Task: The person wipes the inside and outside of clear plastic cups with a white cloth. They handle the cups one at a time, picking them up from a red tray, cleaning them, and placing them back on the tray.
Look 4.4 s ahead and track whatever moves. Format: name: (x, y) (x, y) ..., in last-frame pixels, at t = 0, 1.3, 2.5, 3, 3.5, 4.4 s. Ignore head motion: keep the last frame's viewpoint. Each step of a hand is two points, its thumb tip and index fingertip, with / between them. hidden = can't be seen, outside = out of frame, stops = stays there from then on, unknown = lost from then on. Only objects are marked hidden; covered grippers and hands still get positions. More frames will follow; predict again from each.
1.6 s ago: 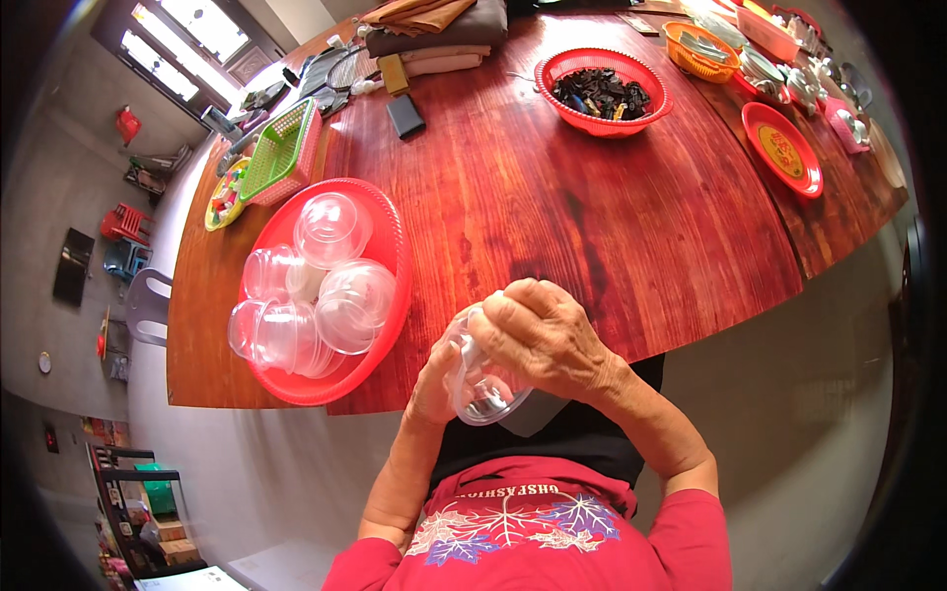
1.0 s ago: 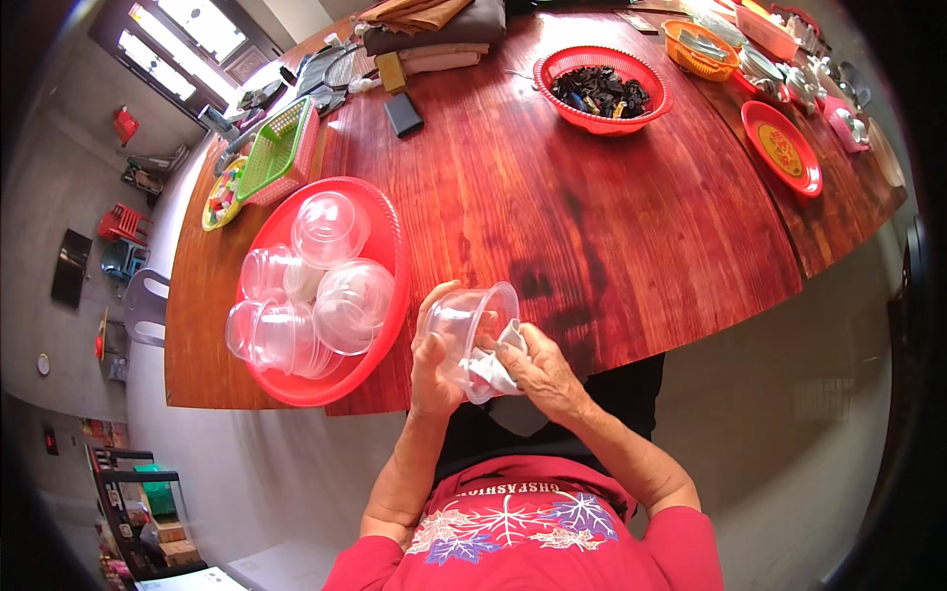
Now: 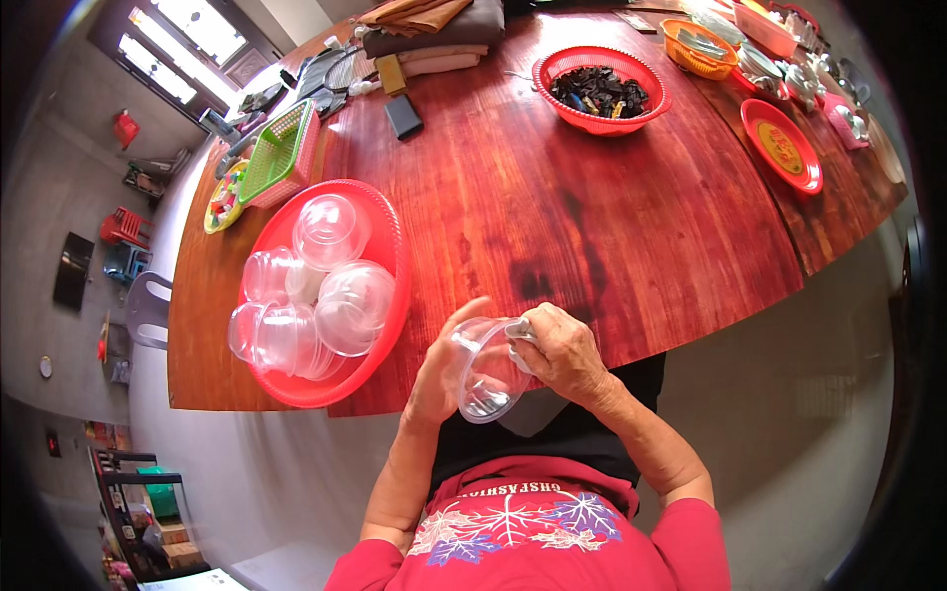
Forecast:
clear plastic cup: (487, 368) (490, 347) (490, 358) (499, 343) (490, 323) (540, 380)
white wiping cloth: (519, 340) (463, 368) (492, 313) (482, 370) (487, 356) (534, 338)
left hand: (437, 338)/(483, 304) (424, 325)/(496, 314) (426, 322)/(488, 299) (434, 323)/(499, 311) (456, 327)/(463, 302) (513, 384)/(521, 363)
right hand: (516, 336)/(526, 320) (474, 372)/(472, 360) (508, 350)/(499, 325) (498, 386)/(482, 375) (490, 371)/(491, 353) (530, 329)/(523, 312)

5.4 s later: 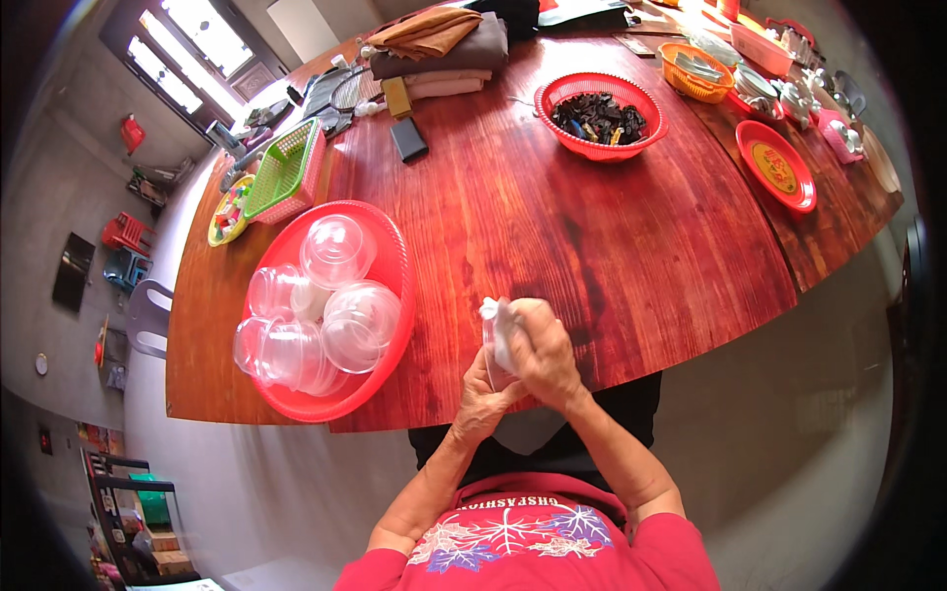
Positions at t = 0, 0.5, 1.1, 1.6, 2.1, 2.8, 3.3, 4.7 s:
clear plastic cup: (503, 359) (530, 374) (506, 373) (507, 366) (495, 354) (496, 371) (516, 368) (503, 352)
white wiping cloth: (500, 331) (507, 328) (495, 350) (495, 339) (512, 336) (485, 361) (529, 336) (554, 329)
left hand: (526, 379)/(515, 355) (546, 408)/(540, 387) (519, 394)/(508, 350) (523, 390)/(516, 362) (512, 392)/(495, 390) (521, 413)/(518, 375) (534, 417)/(530, 401) (487, 395)/(483, 361)
right hand: (514, 326)/(511, 311) (505, 319)/(513, 318) (506, 366)/(507, 344) (506, 331)/(502, 322) (520, 304)/(516, 305) (490, 363)/(488, 343) (514, 306)/(507, 311) (564, 299)/(553, 295)

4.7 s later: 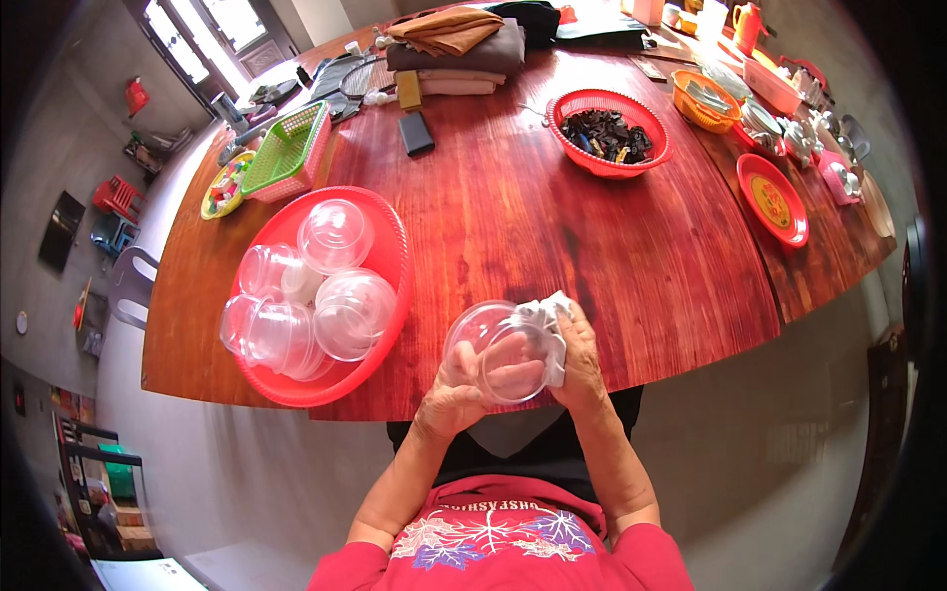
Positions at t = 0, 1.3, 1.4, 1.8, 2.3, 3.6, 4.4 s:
clear plastic cup: (497, 352) (503, 391) (496, 381) (517, 345) (503, 344) (529, 349) (489, 319)
white wiping cloth: (546, 334) (507, 369) (499, 362) (511, 367) (503, 353) (541, 317) (510, 385)
left hand: (478, 393)/(477, 359) (490, 387)/(492, 335) (483, 371)/(491, 327) (493, 351)/(486, 334) (466, 336)/(474, 338) (519, 379)/(515, 372) (457, 334)/(462, 333)
right hand: (559, 306)/(548, 301) (501, 357)/(491, 332) (502, 362)/(493, 330) (511, 387)/(510, 372) (508, 379)/(500, 349) (540, 295)/(531, 293) (516, 384)/(522, 361)

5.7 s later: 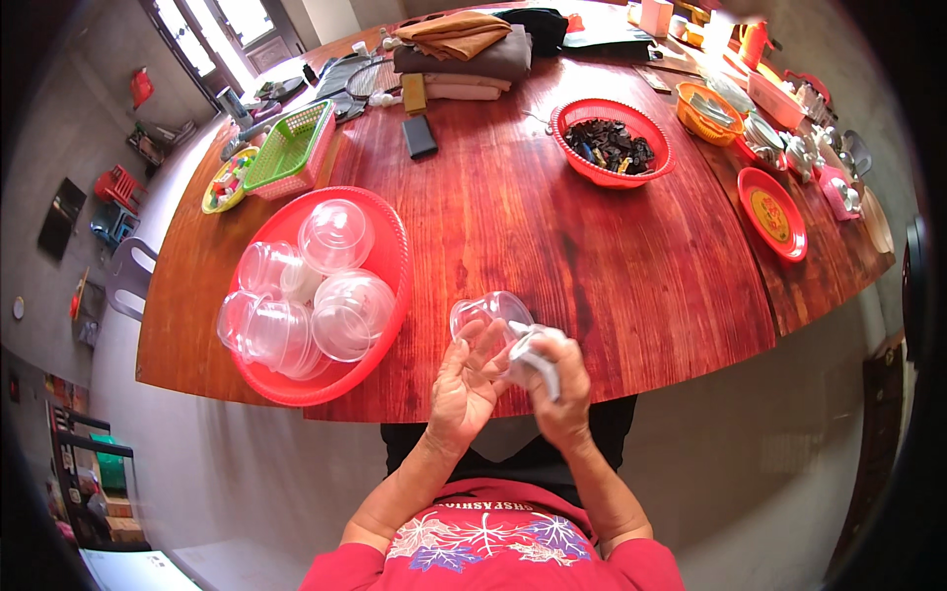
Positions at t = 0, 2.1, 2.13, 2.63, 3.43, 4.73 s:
clear plastic cup: (491, 329) (346, 298) (346, 299) (356, 312) (356, 312) (490, 124)
white wiping cloth: (534, 359) (509, 369) (510, 369) (502, 376) (492, 381) (555, 351)
red tray of clear cups: (320, 295) (320, 295) (320, 295) (320, 295) (322, 297) (446, 125)
left hand: (459, 344)/(480, 324) (306, 300)/(304, 294) (307, 299)/(307, 295) (366, 335)/(305, 290) (282, 393)/(280, 389) (444, 165)/(442, 165)
right hand: (526, 366)/(533, 343) (519, 357)/(515, 343) (519, 357)/(515, 344) (508, 364)/(506, 351) (498, 363)/(496, 356) (561, 351)/(569, 336)

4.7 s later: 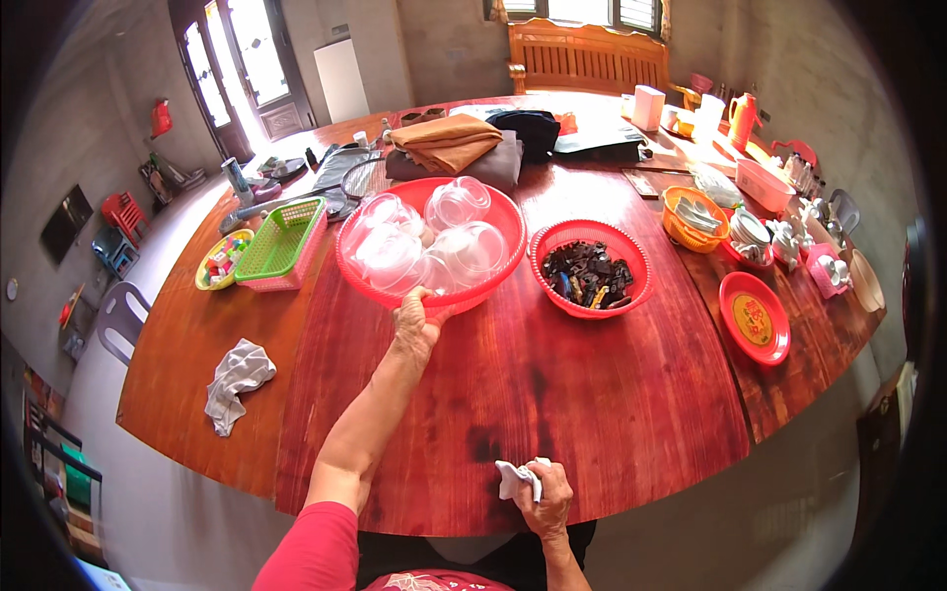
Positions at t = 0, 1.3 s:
clear plastic cup: (472, 253) (501, 232)
red tray of clear cups: (431, 247) (455, 233)
left hand: (425, 288)/(424, 287) (437, 400)/(431, 389)

